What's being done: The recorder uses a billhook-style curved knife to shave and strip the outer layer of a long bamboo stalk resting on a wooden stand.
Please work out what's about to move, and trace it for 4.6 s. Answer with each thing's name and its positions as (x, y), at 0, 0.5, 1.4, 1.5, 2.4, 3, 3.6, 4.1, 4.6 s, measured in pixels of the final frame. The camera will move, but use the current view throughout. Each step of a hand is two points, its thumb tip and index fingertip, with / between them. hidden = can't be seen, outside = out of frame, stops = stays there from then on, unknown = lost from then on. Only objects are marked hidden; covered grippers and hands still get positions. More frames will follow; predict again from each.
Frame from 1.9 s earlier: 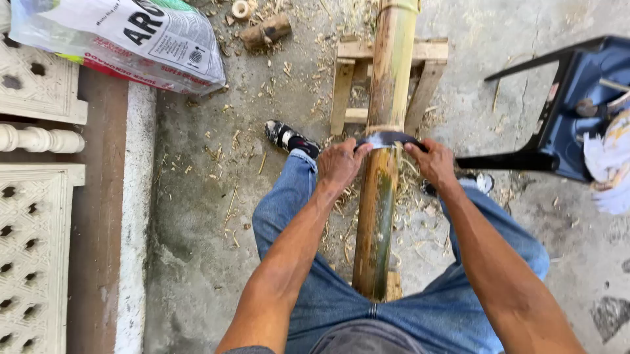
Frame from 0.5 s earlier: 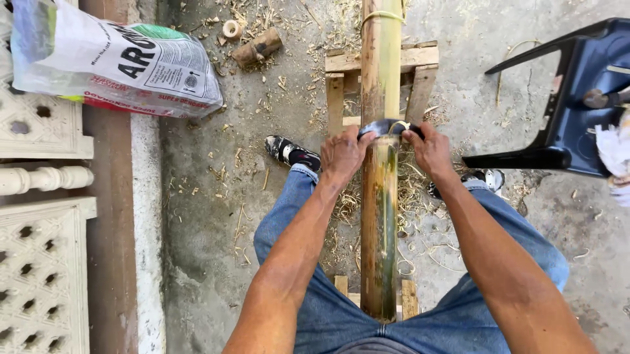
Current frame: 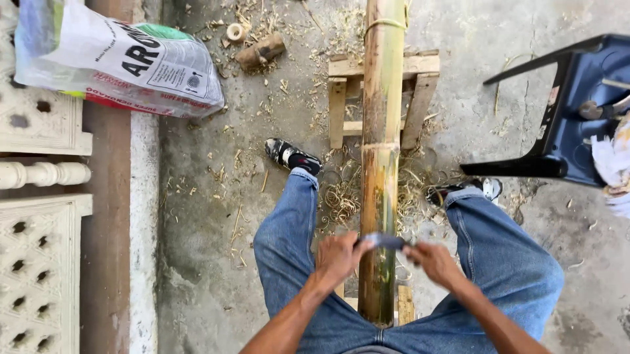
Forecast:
curved billhook knife: (385, 241) (391, 95) (390, 135) (396, 108) (396, 135) (393, 135) (391, 147) (392, 234) (393, 149)
left hand: (372, 238)/(355, 245) (376, 101)/(360, 114) (378, 143)/(360, 154) (382, 120)/(366, 134) (381, 142)/(362, 156) (381, 148)/(363, 161) (381, 156)/(360, 165) (383, 239)/(363, 246) (384, 159)/(364, 167)
right hand: (406, 246)/(409, 252) (406, 100)/(412, 102) (409, 138)/(413, 136) (412, 113)/(413, 117) (411, 132)/(417, 131) (408, 147)/(410, 145) (407, 150)/(416, 150) (413, 247)/(417, 253) (411, 155)/(416, 158)

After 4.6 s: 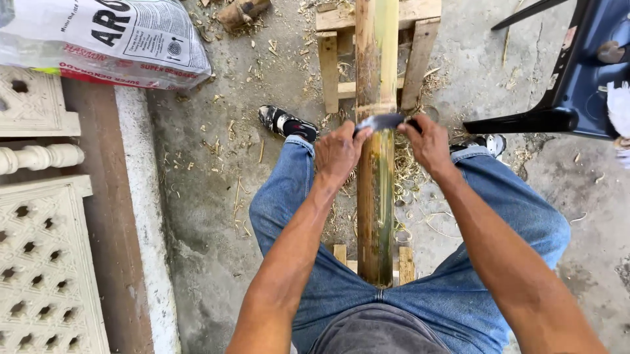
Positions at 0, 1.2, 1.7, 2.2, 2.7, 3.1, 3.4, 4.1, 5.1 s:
curved billhook knife: (383, 121) (390, 212) (390, 100) (391, 14) (392, 110) (390, 235) (392, 86) (394, 104) (395, 22)
left hand: (372, 131)/(352, 141) (376, 218)/(357, 225) (374, 106)/(359, 118) (374, 28)/(356, 40) (377, 117)/(358, 125) (375, 243)/(355, 241) (377, 92)/(360, 106) (380, 115)/(363, 124) (381, 32)/(362, 39)
right hand: (402, 128)/(408, 131) (409, 221)/(413, 226) (412, 108)/(423, 109) (413, 20)/(423, 25) (413, 113)/(428, 121) (411, 246)/(419, 249) (422, 85)/(427, 93) (416, 114)/(433, 122) (416, 25)/(429, 32)

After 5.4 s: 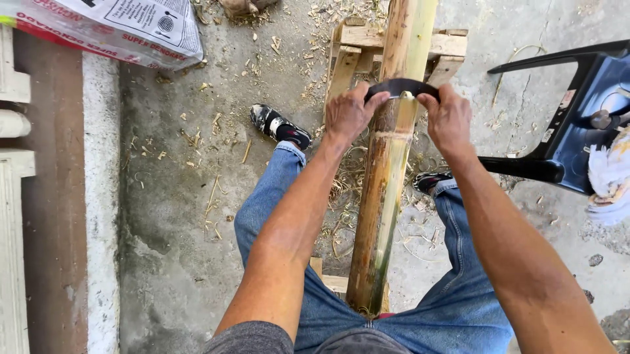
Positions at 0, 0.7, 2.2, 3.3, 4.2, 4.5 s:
curved billhook knife: (402, 87) (394, 144) (395, 154) (377, 232) (379, 217) (371, 239)
left hand: (387, 96)/(369, 97) (379, 152)/(358, 158) (383, 159)/(361, 164) (364, 242)/(341, 243) (370, 229)/(347, 230) (366, 248)/(341, 250)
right hand: (422, 89)/(432, 101) (413, 151)/(426, 156) (416, 163)/(420, 162) (397, 243)/(405, 250) (399, 224)/(404, 231) (390, 251)/(393, 253)

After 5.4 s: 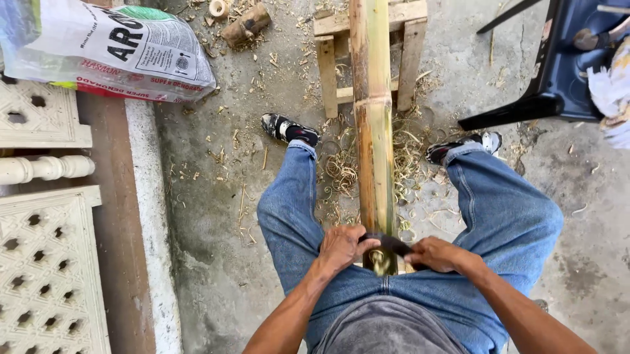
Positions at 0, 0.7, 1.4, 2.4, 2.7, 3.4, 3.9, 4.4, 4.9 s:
curved billhook knife: (390, 243) (384, 220) (341, 173) (310, 120) (341, 86) outside (379, 49) (378, 130) (377, 146)
long bamboo stalk: (374, 123) (374, 123) (375, 104) (368, 83) (372, 91) stops
left hand: (381, 246)/(359, 241) (373, 216)/(354, 220) (344, 194)/(357, 195) (303, 154)/(312, 169) (322, 113)/(318, 126) (363, 8)/(347, 24) (361, 57)/(344, 70) (362, 138)/(346, 150) (363, 150)/(347, 161)
right hand: (404, 246)/(415, 253) (412, 222)/(415, 230) (368, 197)/(402, 184) (354, 179)/(393, 162) (393, 161)/(403, 159) (398, 7)/(408, 12) (396, 60)/(401, 66) (398, 137)/(405, 142) (402, 152)/(405, 153)

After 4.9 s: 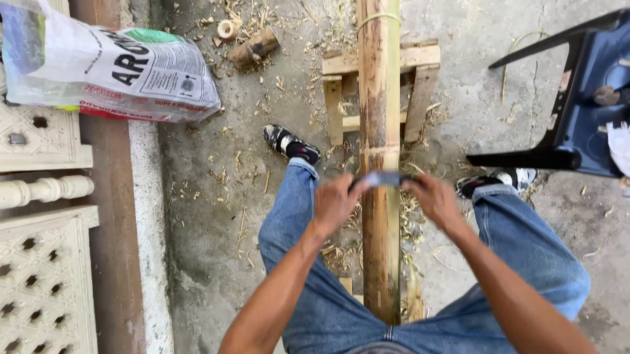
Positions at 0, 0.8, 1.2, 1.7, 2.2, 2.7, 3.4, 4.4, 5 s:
curved billhook knife: (382, 179) (388, 89) (384, 157) (383, 265) (387, 56) (387, 114) (382, 268) (384, 132) (382, 277)
left hand: (367, 185)/(349, 195) (374, 100)/(353, 110) (369, 168)/(348, 173) (369, 271)/(350, 270) (374, 67)/(355, 79) (374, 122)/(354, 129) (369, 279)/(346, 279) (372, 143)/(353, 149) (365, 284)/(345, 282)
right hand: (407, 185)/(411, 184) (407, 96)/(410, 101) (402, 161)/(412, 168) (403, 279)/(409, 285) (405, 63)/(415, 66) (404, 116)/(414, 118) (400, 278)/(413, 283) (398, 135)/(415, 140) (402, 287)/(407, 281)

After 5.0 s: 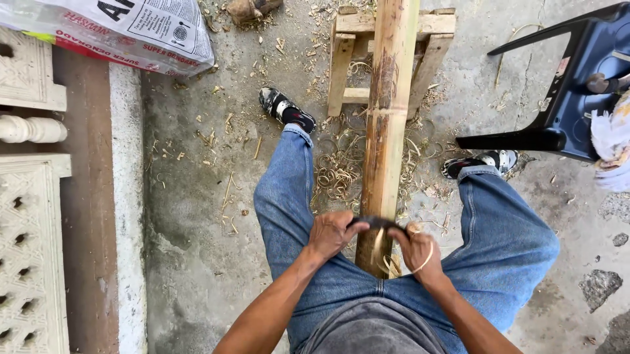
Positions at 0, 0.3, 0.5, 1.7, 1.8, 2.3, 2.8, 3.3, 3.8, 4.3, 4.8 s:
curved billhook knife: (378, 223) (384, 147) (393, 50) (377, 228) (379, 199) (393, 37) (388, 114) (370, 255) (390, 85) (388, 94) (382, 162)
left hand: (366, 223)/(343, 225) (373, 150)/(357, 157) (383, 58)/(364, 69) (367, 234)/(350, 233) (366, 206)/(353, 210) (377, 50)/(360, 60) (372, 120)/(355, 130) (361, 257)/(340, 259) (374, 91)/(356, 102) (375, 101)/(356, 105) (367, 168)/(352, 176)
right hand: (394, 237)/(399, 232) (407, 154)/(414, 158) (415, 51)/(424, 58) (396, 243)/(401, 248) (404, 211)/(408, 211) (407, 47)/(416, 48) (402, 120)/(414, 120) (391, 255)/(401, 258) (408, 87)/(409, 88) (403, 103)/(407, 101) (400, 166)/(404, 170)

